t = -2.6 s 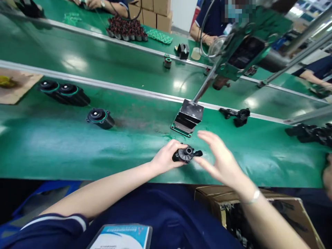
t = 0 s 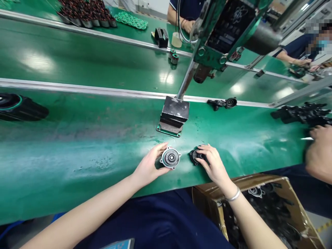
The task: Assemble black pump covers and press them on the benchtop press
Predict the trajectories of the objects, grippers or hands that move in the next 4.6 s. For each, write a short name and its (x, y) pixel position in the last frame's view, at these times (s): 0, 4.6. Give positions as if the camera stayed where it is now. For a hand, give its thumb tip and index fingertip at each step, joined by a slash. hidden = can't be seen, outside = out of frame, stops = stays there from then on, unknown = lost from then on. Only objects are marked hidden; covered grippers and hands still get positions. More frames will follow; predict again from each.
left hand: (172, 169)/(166, 144) outside

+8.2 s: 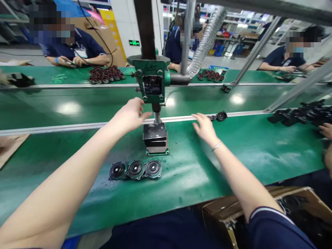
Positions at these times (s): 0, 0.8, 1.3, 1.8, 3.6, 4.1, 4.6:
black cylindrical pump body: (154, 169) (175, 180) (170, 181) (169, 182) (156, 128) (155, 128) (158, 140)
black pump cover with spout: (212, 118) (193, 166) (176, 176) (174, 178) (157, 121) (155, 122) (160, 136)
left hand: (154, 115)/(149, 111) (180, 193)/(176, 165) (179, 190)/(174, 168) (178, 190)/(174, 168) (163, 134)/(158, 116) (163, 134)/(158, 115) (167, 149)/(162, 130)
right hand: (191, 124)/(191, 118) (192, 169)/(195, 163) (179, 180)/(182, 175) (176, 183)/(178, 176) unknown

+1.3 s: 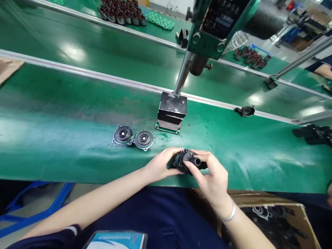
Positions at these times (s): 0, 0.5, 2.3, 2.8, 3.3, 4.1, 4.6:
black cylindrical pump body: (177, 161) (176, 162) (182, 99) (181, 98) (184, 114) (294, 152) (297, 151)
black cylindrical pump body: (144, 139) (144, 139) (144, 139) (144, 139) (144, 139) (151, 144) (170, 152)
black pump cover with spout: (190, 161) (186, 161) (192, 88) (191, 87) (197, 109) (318, 159) (317, 154)
left hand: (184, 173)/(184, 150) (183, 172)/(185, 150) (188, 109)/(189, 83) (188, 109)/(189, 82) (189, 128)/(194, 103) (146, 146)/(164, 135) (172, 164)/(171, 136)

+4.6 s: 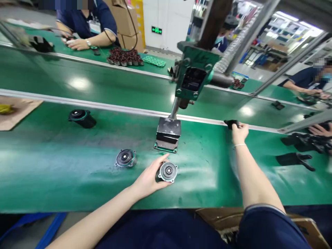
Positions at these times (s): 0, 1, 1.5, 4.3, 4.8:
black cylindrical pump body: (168, 172) (166, 177) (160, 177) (175, 123) (175, 122)
black pump cover with spout: (232, 124) (192, 164) (168, 174) (180, 116) (182, 116)
left hand: (170, 184)/(167, 156) (170, 188)/(169, 167) (170, 187)/(168, 166) (182, 129)/(179, 111) (182, 129)/(177, 111)
right hand: (234, 121)/(236, 122) (193, 164)/(199, 162) (168, 181)/(174, 172) unknown

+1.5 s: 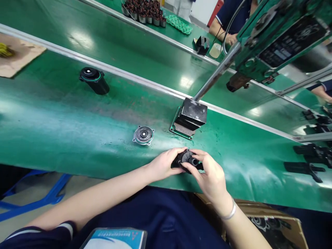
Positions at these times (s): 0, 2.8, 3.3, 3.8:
black cylindrical pump body: (179, 160) (213, 107) (214, 106) (193, 169)
black pump cover with spout: (191, 160) (224, 100) (226, 99) (203, 166)
left hand: (184, 171)/(186, 151) (213, 116)/(215, 93) (213, 116)/(213, 93) (191, 171)/(200, 156)

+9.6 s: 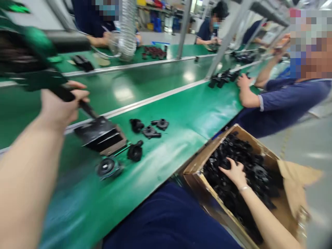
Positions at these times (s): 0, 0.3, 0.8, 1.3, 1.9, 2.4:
handful of black pump covers: (226, 164) (226, 164) (238, 165) (236, 123) (156, 115) (142, 112)
right hand: (219, 166)/(226, 159) (217, 167)/(227, 159) (233, 165)/(239, 160) (232, 130)/(236, 118) (159, 122)/(151, 111) (149, 131)/(146, 119)

